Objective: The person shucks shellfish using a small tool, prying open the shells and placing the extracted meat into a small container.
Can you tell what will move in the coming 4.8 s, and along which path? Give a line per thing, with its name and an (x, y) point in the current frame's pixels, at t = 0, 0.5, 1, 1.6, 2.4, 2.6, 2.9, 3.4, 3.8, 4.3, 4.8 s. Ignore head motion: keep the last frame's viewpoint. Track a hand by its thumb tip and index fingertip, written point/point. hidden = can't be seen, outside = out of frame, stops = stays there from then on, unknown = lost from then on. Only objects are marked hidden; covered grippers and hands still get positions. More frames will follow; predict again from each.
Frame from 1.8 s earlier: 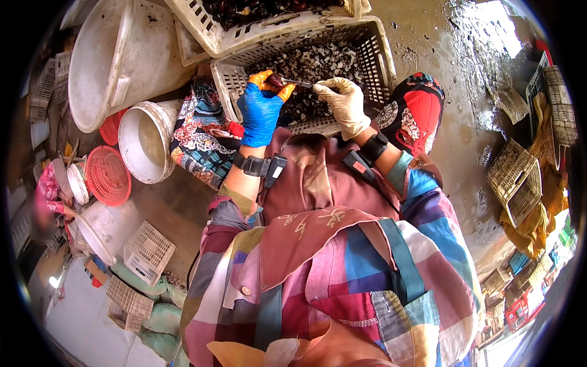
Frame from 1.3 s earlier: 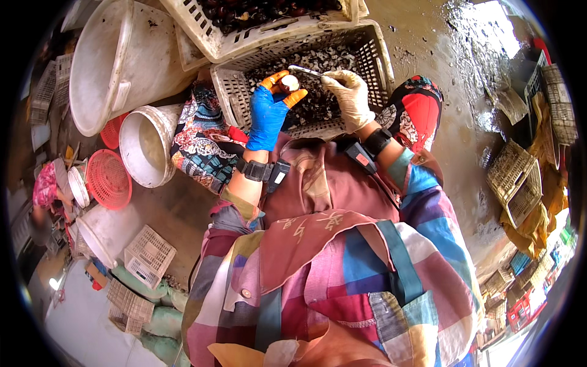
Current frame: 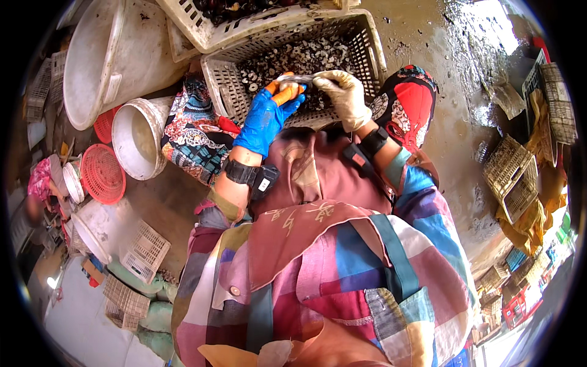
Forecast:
small metal peeling knife: (305, 79) (298, 85) (311, 79) (299, 88) (299, 86) (314, 90) (308, 74) (304, 79) (318, 77) (311, 79) (298, 87)
water chestnut: (288, 87) (291, 92) (288, 94) (290, 95) (290, 97) (294, 98) (291, 91) (291, 91) (298, 95) (294, 96) (288, 92)
left hand: (289, 89)/(290, 77) (290, 94)/(292, 81) (287, 93)/(290, 81) (289, 96)/(292, 85) (293, 100)/(279, 76) (296, 103)/(288, 76) (281, 90)/(290, 81) (288, 90)/(290, 80) (295, 94)/(295, 81) (295, 97)/(296, 85) (289, 99)/(292, 84)

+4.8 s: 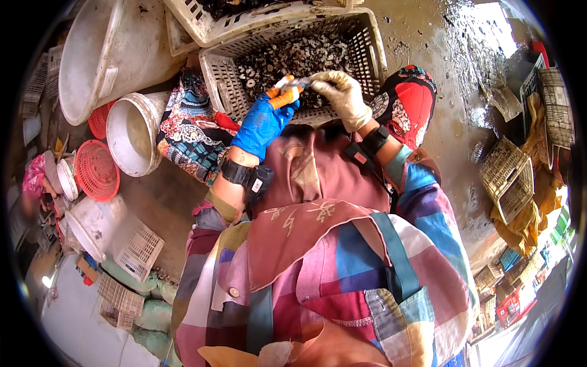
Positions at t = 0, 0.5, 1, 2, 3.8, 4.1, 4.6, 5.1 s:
small metal peeling knife: (298, 83) (297, 87) (302, 84) (329, 63) (294, 79) (318, 66) (296, 84) (299, 66)
water chestnut: hidden hidden hidden hidden (286, 85) (284, 85) (290, 88) (301, 88)
left hand: (289, 96)/(292, 81) (288, 94)/(290, 80) (299, 100)/(272, 68) (296, 97)/(296, 81) (296, 93)/(294, 83) (293, 96)/(290, 79) (299, 99)/(295, 83) (312, 100)/(299, 76)
right hand: (317, 84)/(317, 77) (317, 84)/(316, 78) (319, 86)/(316, 81) (344, 69)/(344, 64) (309, 80)/(310, 75) (328, 76)/(328, 74) (318, 83)/(318, 78) (310, 72)/(308, 75)

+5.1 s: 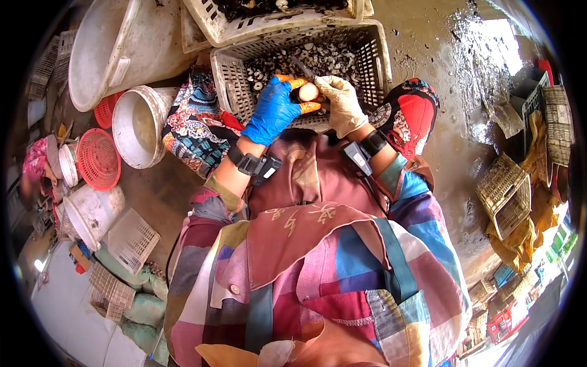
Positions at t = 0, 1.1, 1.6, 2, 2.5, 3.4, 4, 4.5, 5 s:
small metal peeling knife: (306, 72) (317, 101) (311, 82) (314, 84) (325, 73) (320, 86) (315, 87) (314, 92) (312, 88)
water chestnut: (306, 93) (290, 106) (288, 87) (298, 95) (299, 95) (296, 100) stops
left hand: (316, 105)/(305, 81) (300, 115)/(298, 96) (305, 98)/(301, 85) (308, 103)/(307, 88) (306, 99)/(306, 82) (296, 102)/(295, 86) (297, 100)/(301, 89) stops
right hand: (317, 78)/(314, 81) (330, 97)/(331, 92) (325, 86)/(326, 81) (328, 90)/(329, 84) (338, 82)/(338, 78) (330, 88)/(331, 84) (328, 89)/(328, 84) stops

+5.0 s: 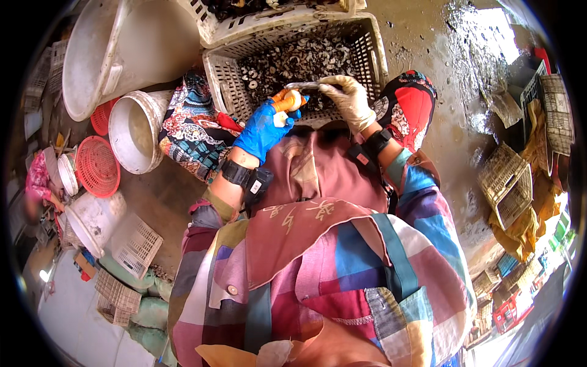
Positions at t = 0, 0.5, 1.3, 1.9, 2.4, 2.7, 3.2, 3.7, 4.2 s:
small metal peeling knife: (307, 85) (299, 90) (299, 87) (305, 84) (315, 83) (310, 84) (313, 85) (317, 86) (320, 74)
left hand: (292, 100)/(298, 91) (298, 101)/(294, 81) (287, 91)/(294, 82) (294, 95)/(299, 82) (291, 95)/(297, 83) (292, 96)/(296, 85) (289, 96)/(295, 86) (298, 99)/(294, 80) (284, 20)/(286, 21)
right hand: (321, 89)/(321, 84) (317, 92)/(316, 86) (318, 89)/(319, 82) (324, 88)/(324, 82) (326, 85)/(326, 80) (323, 86)/(323, 82) (326, 87)/(326, 82) (328, 88)/(330, 85) (332, 80)/(330, 80)

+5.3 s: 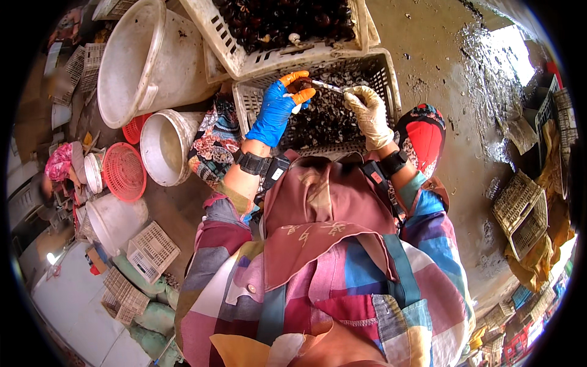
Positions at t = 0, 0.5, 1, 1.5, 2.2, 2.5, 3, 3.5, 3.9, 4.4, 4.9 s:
small metal peeling knife: (328, 87) (329, 101) (311, 100) (343, 108) (315, 122) (323, 121) (330, 116) (312, 123) (321, 117) (316, 121) (326, 118)
water chestnut: (296, 108) (288, 110) hidden hidden hidden (303, 150) (302, 145) (301, 141) (302, 143) stops
water chestnut: (298, 86) (299, 100) (322, 119) (319, 121) (311, 122) (312, 130) (313, 133) (311, 123) (314, 127) stops
left hand: (313, 93)/(310, 75) (310, 109)/(304, 92) (333, 127)/(329, 114) (327, 131)/(326, 116) (322, 131)/(319, 117) (320, 138)/(320, 127) (320, 142)/(317, 128) (310, 126)/(315, 114) (309, 129)/(315, 119) (310, 132)/(315, 120) (311, 133)/(316, 122)
right hand: (346, 96)/(345, 94) (344, 106)/(346, 102) (326, 105)/(328, 103) (353, 112)/(354, 111) (332, 124)/(333, 119) (339, 124)/(341, 120) (340, 120)/(342, 116) (332, 121)/(334, 115) (337, 121)/(338, 115) stops

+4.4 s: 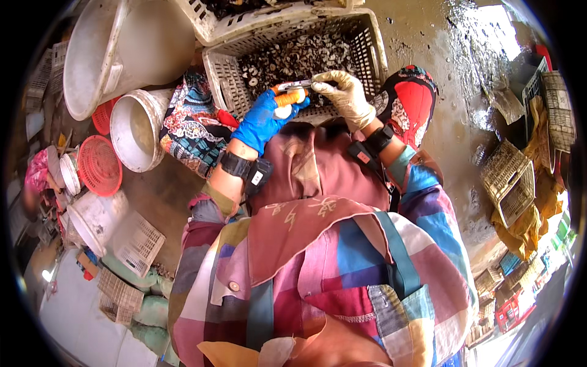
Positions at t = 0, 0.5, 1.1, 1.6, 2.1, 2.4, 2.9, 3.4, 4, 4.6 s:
small metal peeling knife: (298, 84) (309, 80) (302, 84) (309, 81) (318, 70) (295, 89) (323, 73) (307, 81) (314, 78) (309, 84)
left hand: (293, 95)/(297, 83) (294, 96)/(298, 85) (293, 96)/(299, 87) (299, 96)/(284, 73) (289, 87)/(301, 81) (288, 87)/(295, 75) (295, 91)/(299, 82) (297, 94)/(302, 85) (295, 96)/(300, 88) (292, 97)/(296, 86)
right hand: (320, 83)/(320, 78) (324, 84)/(324, 79) (321, 84)/(321, 78) (323, 83)/(324, 78) (331, 76)/(331, 73) (316, 89)/(319, 80) (328, 79)/(330, 74) (323, 84)/(323, 78) stops

